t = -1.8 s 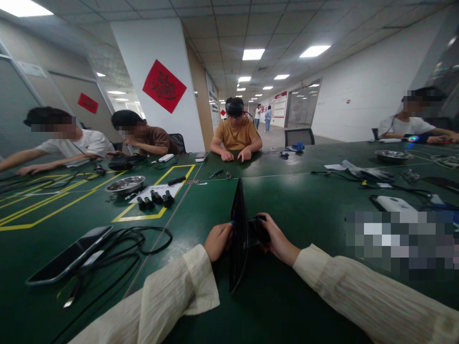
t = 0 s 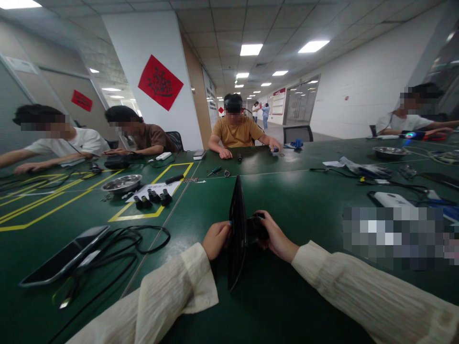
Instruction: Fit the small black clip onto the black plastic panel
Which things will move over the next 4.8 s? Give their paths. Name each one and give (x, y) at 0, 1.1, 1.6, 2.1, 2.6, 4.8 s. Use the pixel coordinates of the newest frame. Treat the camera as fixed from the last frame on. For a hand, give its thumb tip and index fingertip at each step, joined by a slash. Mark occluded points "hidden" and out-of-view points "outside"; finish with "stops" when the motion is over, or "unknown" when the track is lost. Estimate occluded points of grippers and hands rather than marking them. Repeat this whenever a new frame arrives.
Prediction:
right hand: (258, 218)/(254, 215) (258, 218)/(254, 216) (258, 218)/(254, 215) (258, 218)/(254, 215) (258, 218)/(254, 216) (259, 225)/(263, 203)

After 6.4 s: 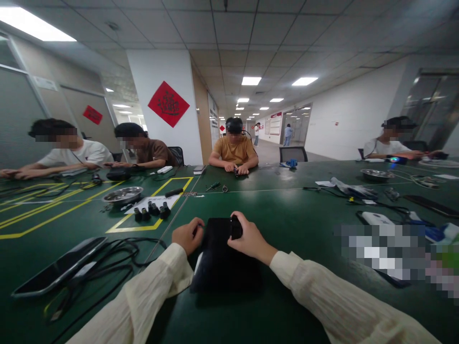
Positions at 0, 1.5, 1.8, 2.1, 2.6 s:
black plastic panel with bracket: (227, 254) (232, 257) (229, 256) (234, 253) (242, 247)
right hand: (231, 241)/(230, 219) (235, 240)/(234, 214) (231, 252)/(236, 214) (208, 310)/(207, 268) (221, 282)/(218, 254)

